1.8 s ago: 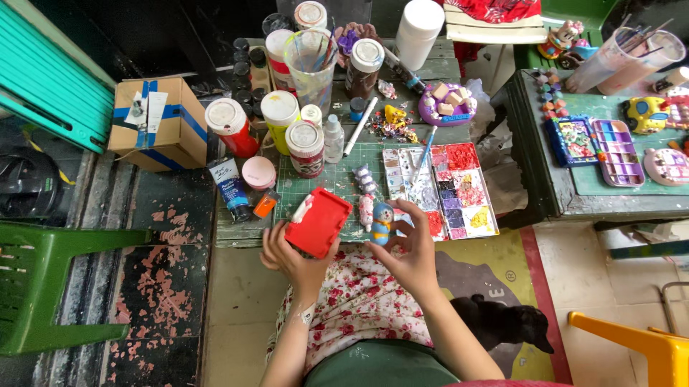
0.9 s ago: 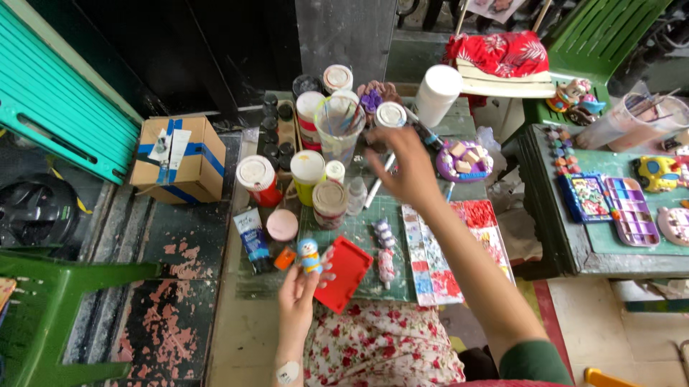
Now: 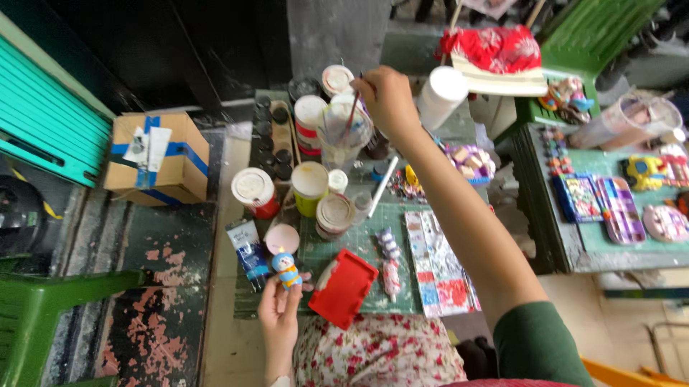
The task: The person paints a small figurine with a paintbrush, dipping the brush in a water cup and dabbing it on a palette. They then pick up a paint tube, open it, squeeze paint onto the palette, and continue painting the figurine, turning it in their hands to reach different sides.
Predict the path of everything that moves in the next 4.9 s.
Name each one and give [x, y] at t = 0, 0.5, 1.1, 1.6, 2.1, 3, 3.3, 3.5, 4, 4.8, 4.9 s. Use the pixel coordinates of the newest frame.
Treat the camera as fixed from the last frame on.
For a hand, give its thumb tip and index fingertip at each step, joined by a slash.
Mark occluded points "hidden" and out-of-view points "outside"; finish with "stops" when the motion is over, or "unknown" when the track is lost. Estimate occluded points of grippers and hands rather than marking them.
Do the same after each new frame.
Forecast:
blue and orange figurine: [286, 270] [323, 300] [342, 317] [349, 342] [351, 320] [398, 332] [396, 335] [394, 334] [403, 341] [433, 369] [435, 370]
red-handled paintbrush: [352, 112] [410, 137] [454, 123] [511, 182] [510, 248] [508, 333] [506, 333] [510, 337] [531, 345] outside outside
left hand: [296, 286]/[294, 273] [334, 318]/[330, 303] [354, 338]/[347, 319] [362, 365]/[355, 345] [356, 342]/[356, 328] [404, 358]/[399, 333] [402, 362]/[396, 334] [402, 362]/[395, 334] [413, 370]/[404, 340] outside/[428, 366] outside/[431, 369]
right hand: [354, 82]/[365, 87] [437, 96]/[438, 105] [448, 119]/[448, 113] [520, 189]/[535, 186] [487, 362]/[485, 357] [484, 326]/[489, 326] [483, 326]/[489, 324] [485, 328]/[490, 328] [508, 331]/[507, 327] outside outside/[496, 386]

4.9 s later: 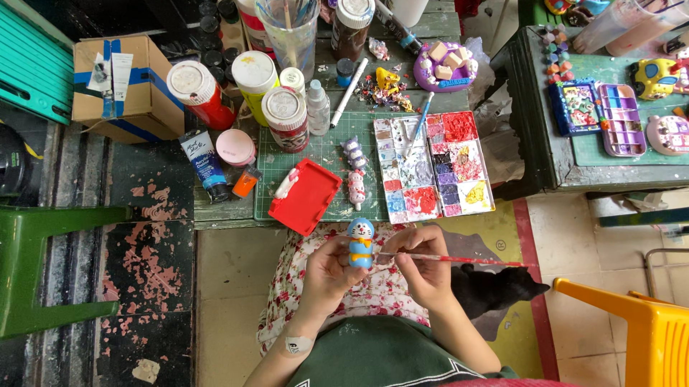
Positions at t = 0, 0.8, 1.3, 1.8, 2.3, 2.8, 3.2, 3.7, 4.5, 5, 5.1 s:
red-handled paintbrush: [450, 259] [449, 274] [451, 273] [452, 273] [453, 273] [454, 274] [455, 274] [460, 284] [456, 263] [452, 255] [449, 256]
right hand: [399, 256]/[411, 247] [387, 263]/[404, 259] [387, 262]/[403, 258] [388, 262]/[404, 258] [390, 263]/[404, 259] [390, 262]/[405, 258] [390, 262]/[404, 259] [393, 261]/[406, 262] [401, 258]/[413, 255] stops

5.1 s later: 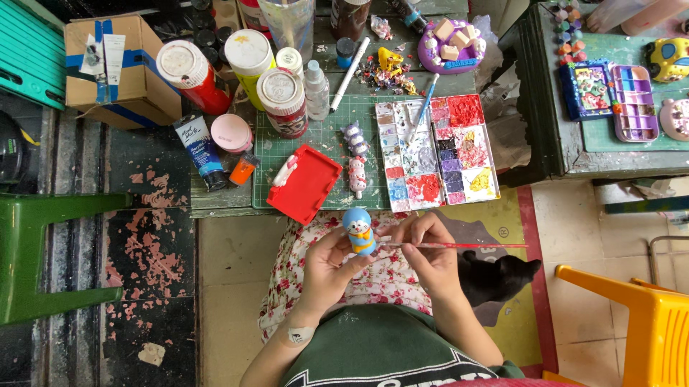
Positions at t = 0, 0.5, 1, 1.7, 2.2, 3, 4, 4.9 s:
blue and orange figurine: [360, 232] [361, 232] [354, 215] [354, 216] [356, 216] [354, 218] [352, 219] [317, 209]
red-handled paintbrush: [452, 245] [451, 243] [466, 224] [429, 263] [429, 262] [429, 260] [434, 256] [442, 207]
left hand: [369, 259]/[363, 232] [375, 259]/[361, 228] [365, 235]/[351, 218] [361, 230]/[342, 224] [361, 230]/[342, 223] [361, 231]/[342, 226] [361, 231]/[340, 224] [333, 220]/[311, 219]
right hand: [403, 245]/[415, 242] [399, 245]/[410, 241] [418, 210]/[426, 208] [371, 242]/[384, 241] [370, 238]/[382, 238] [372, 237]/[383, 237] [377, 237]/[388, 236] [403, 199]/[411, 193]

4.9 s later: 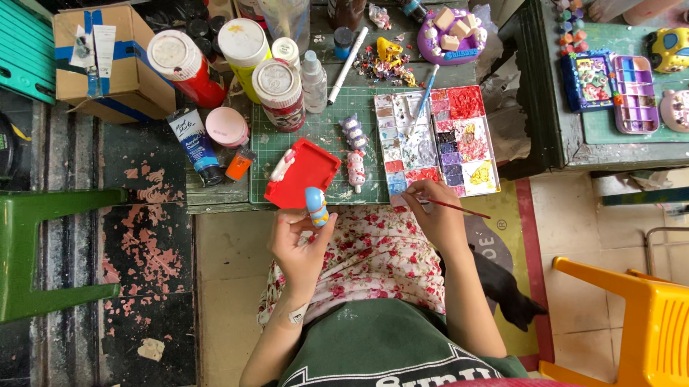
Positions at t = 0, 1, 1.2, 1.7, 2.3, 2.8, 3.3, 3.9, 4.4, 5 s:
blue and orange figurine: [317, 206] [357, 217] [357, 218] [356, 219] [356, 219] [356, 218] [355, 218] [343, 205] [346, 201] [353, 220]
red-handled paintbrush: [444, 204] [435, 255] [436, 254] [437, 255] [438, 251] [436, 251] [438, 249] [461, 226] [466, 221] [451, 242]
left hand: [333, 218]/[311, 216] [367, 230]/[343, 224] [367, 231]/[342, 225] [366, 231]/[342, 225] [367, 232]/[342, 229] [367, 229]/[343, 226] [369, 229]/[342, 224] [354, 227]/[345, 212] [346, 223]/[353, 208] [340, 240]/[363, 231]
right hand: [404, 196]/[412, 190] [379, 239]/[387, 237] [380, 239]/[388, 236] [379, 239]/[387, 236] [381, 239]/[391, 235] [379, 237]/[388, 234] [381, 237]/[389, 233] [417, 212]/[425, 209] [418, 213]/[424, 207] [405, 237]/[414, 231]

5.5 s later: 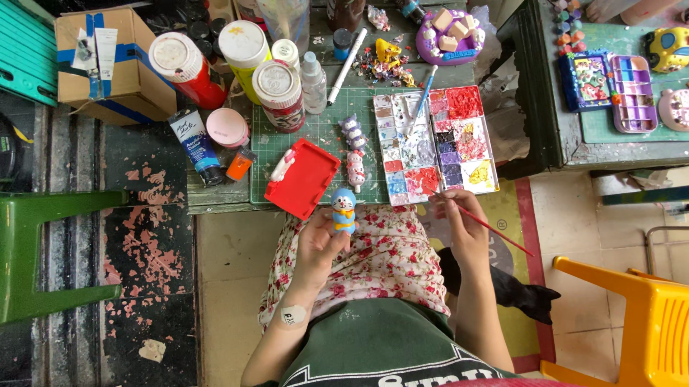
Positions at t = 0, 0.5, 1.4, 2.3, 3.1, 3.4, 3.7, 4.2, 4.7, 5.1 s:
blue and orange figurine: [343, 211] [326, 202] [232, 211] [294, 205] [295, 205] [298, 204] [297, 203] [297, 202] [293, 202] [252, 203]
red-handled paintbrush: [480, 221] [498, 214] hidden [454, 190] [454, 190] [456, 190] [455, 189] [454, 191] [471, 191] [401, 100]
left hand: [346, 235]/[343, 216] [328, 224]/[323, 208] [241, 230]/[237, 220] [298, 224]/[294, 215] [299, 225]/[296, 216] [299, 225]/[297, 213] [300, 223]/[298, 212] [300, 223]/[297, 212] [296, 223]/[293, 214] [256, 220]/[255, 213]
right hand: [448, 202]/[445, 195] [473, 200]/[467, 193] [409, 12]/[415, 19] [448, 187]/[448, 188] [446, 188]/[447, 187] [447, 188]/[450, 188] [448, 190]/[451, 186] [445, 192]/[448, 189] [458, 188]/[459, 187] outside

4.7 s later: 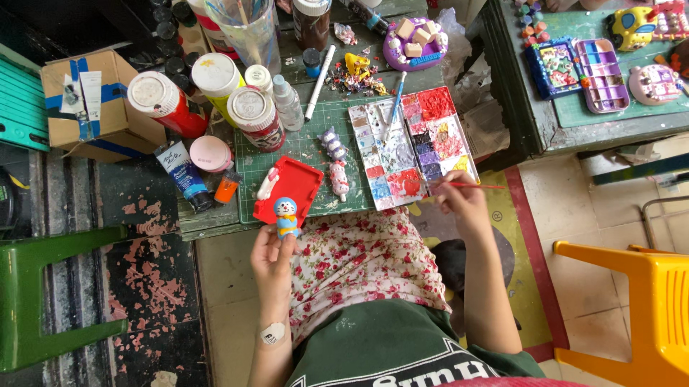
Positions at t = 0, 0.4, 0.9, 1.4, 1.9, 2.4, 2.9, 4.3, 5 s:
blue and orange figurine: [286, 217] [247, 223] [209, 234] [205, 212] [213, 209] [211, 206] [209, 204] [261, 180] [307, 187]
red-handled paintbrush: [456, 185] [376, 108] outside outside outside stops
thin dark paintbrush: hidden hidden hidden hidden hidden outside outside outside [494, 188]
left hand: [291, 237]/[287, 229] [252, 239]/[251, 232] [218, 248]/[218, 244] [214, 227]/[212, 220] [221, 225]/[216, 218] [219, 220]/[215, 214] [219, 219]/[215, 213] [272, 198]/[264, 183] [317, 207]/[309, 191]
right hand: [444, 183]/[446, 183] outside outside outside outside outside outside outside [515, 180]/[523, 176]

